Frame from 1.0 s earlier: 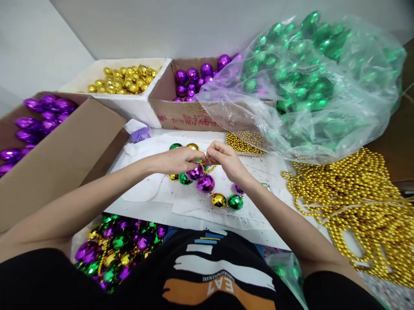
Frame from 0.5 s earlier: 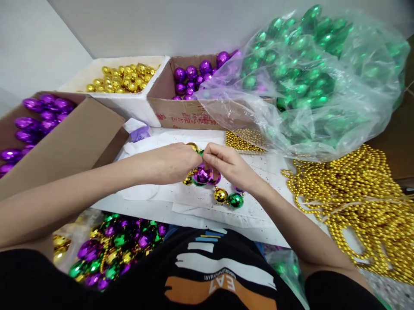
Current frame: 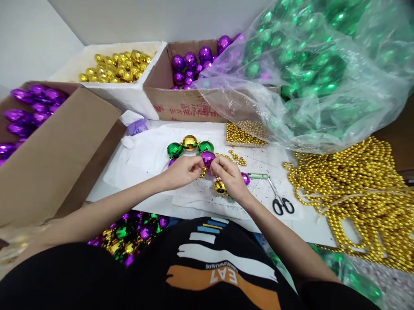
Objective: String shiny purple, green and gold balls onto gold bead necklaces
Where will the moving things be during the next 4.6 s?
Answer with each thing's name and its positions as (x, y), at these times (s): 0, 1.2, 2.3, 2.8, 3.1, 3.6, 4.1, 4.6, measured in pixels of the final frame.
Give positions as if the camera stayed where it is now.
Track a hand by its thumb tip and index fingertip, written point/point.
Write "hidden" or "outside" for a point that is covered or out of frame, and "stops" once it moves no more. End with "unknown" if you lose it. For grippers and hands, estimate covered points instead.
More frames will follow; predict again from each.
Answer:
necklace of purple, green and gold balls: (206, 164) (211, 175) (214, 177) (213, 173) (211, 175) (211, 173) (212, 172) (211, 165)
left hand: (200, 170)/(200, 172) (218, 166)/(211, 168) (210, 181)/(206, 183) (216, 179)/(207, 178) (217, 192)/(202, 187) (213, 182)/(199, 180) (211, 175)/(200, 174) (210, 166)/(200, 165)
right hand: (211, 163)/(213, 172) (233, 155)/(231, 167) (224, 170)/(226, 182) (221, 209)/(212, 211) (208, 208)/(203, 210) (209, 204)/(208, 211) (210, 194)/(207, 184) (210, 174)/(207, 176)

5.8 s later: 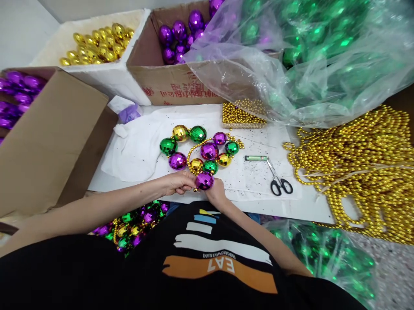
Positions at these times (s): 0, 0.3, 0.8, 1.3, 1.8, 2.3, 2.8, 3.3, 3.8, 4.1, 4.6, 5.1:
necklace of purple, green and gold balls: (201, 155) (199, 154) (193, 153) (191, 152) (190, 151) (194, 149) stops
left hand: (199, 188)/(194, 187) (188, 171)/(189, 174) (187, 170)/(190, 172) (176, 176)/(175, 180) (180, 154)/(182, 157) (201, 163)/(201, 160) (202, 151)/(200, 155) (199, 149)/(198, 151) (204, 151)/(202, 152) (212, 151)/(210, 152) (209, 153)/(209, 154) (209, 155)/(208, 144)
right hand: (205, 184)/(203, 188) (207, 189)/(207, 197) (193, 170)/(196, 176) (196, 165)/(198, 171) (204, 162)/(205, 165) (199, 156)/(199, 161) (200, 150)/(203, 147) (200, 152)/(199, 156) (209, 151)/(210, 156) (218, 155)/(218, 154) (210, 155)/(212, 154) (216, 154)/(211, 155)

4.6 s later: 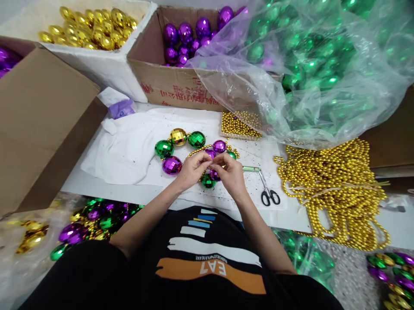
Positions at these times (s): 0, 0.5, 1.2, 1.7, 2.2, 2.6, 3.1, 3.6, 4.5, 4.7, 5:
left hand: (211, 162)/(210, 163) (211, 164)/(210, 152) (215, 166)/(211, 169) (215, 161)/(209, 165) (210, 168)/(210, 168) (216, 172)/(214, 174) (215, 162)/(207, 168) (218, 170)/(212, 172) (212, 168)/(209, 172) (214, 170)/(208, 172) (210, 172)/(205, 172)
right hand: (211, 164)/(214, 164) (217, 163)/(212, 165) (216, 166)/(218, 169) (218, 169)/(211, 169) (218, 173)/(219, 173) (217, 169)/(218, 171) (218, 167)/(212, 172) (217, 170)/(212, 174) (217, 171)/(215, 177) (218, 173)/(215, 177) (214, 168)/(211, 169)

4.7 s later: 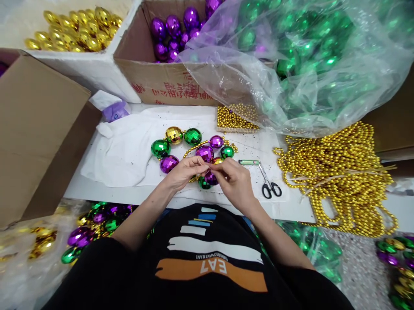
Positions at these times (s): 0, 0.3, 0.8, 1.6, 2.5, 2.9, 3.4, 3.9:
left hand: (209, 167)/(204, 169) (206, 169)/(200, 169) (198, 161)/(201, 163) (203, 161)/(205, 163) (206, 165)/(206, 167) (202, 163)/(200, 167) (190, 168)/(186, 174) (178, 160)/(174, 169)
right hand: (213, 169)/(210, 174) (210, 165)/(206, 166) (205, 166)/(205, 171) (218, 156)/(212, 159) (221, 163)/(223, 166) (245, 157)/(247, 165) (236, 167)/(242, 173) (229, 173)/(233, 177)

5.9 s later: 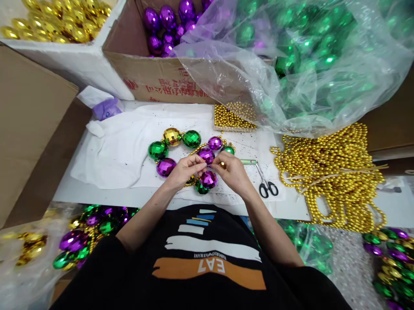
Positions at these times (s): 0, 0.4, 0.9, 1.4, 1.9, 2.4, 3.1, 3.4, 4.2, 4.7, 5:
black-handled scissors: (265, 182) (265, 182) (265, 182) (265, 182) (265, 182) (265, 182) (265, 182) (265, 182) (265, 181) (276, 188) (248, 209)
left hand: (207, 164)/(204, 167) (208, 170)/(203, 167) (206, 169)/(209, 167) (205, 167)/(207, 168) (203, 171)/(203, 176) (198, 166)/(195, 172) (221, 172)/(216, 174) (217, 167)/(217, 168) (224, 177)/(226, 179) (227, 182)/(228, 182) (234, 178)/(229, 179)
right hand: (212, 165)/(215, 169) (209, 166)/(203, 166) (209, 166)/(208, 169) (211, 165)/(208, 156) (233, 167)/(233, 170) (222, 170)/(225, 173) (221, 164)/(222, 169) (210, 173)/(212, 170) (269, 188)/(267, 183) (275, 196)/(278, 183) (246, 225)/(242, 208)

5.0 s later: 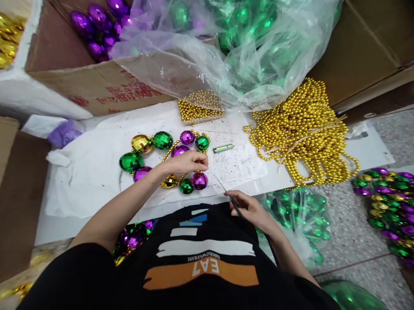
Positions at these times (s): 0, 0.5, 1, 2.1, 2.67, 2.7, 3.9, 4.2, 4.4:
black-handled scissors: (228, 195) (221, 191) (219, 187) (219, 190) (250, 165) stops
green lighter: (223, 148) (223, 148) (223, 148) (223, 148) (223, 148) (223, 148) (214, 172) (211, 179) (210, 179)
left hand: (208, 170)/(203, 172) (207, 170)/(202, 171) (207, 171)/(201, 172) (205, 168)/(202, 170) (208, 164)/(207, 167) (211, 166)/(211, 169) (202, 187)/(192, 168) (201, 193)/(194, 173) (200, 194)/(193, 175)
right hand: (229, 211)/(225, 196) (221, 203)/(217, 190) (218, 199)/(213, 185) (220, 200)/(214, 190) (253, 170)/(252, 165) (252, 170)/(253, 166) (213, 174)/(213, 176) (210, 171)/(213, 184) (210, 173)/(213, 179)

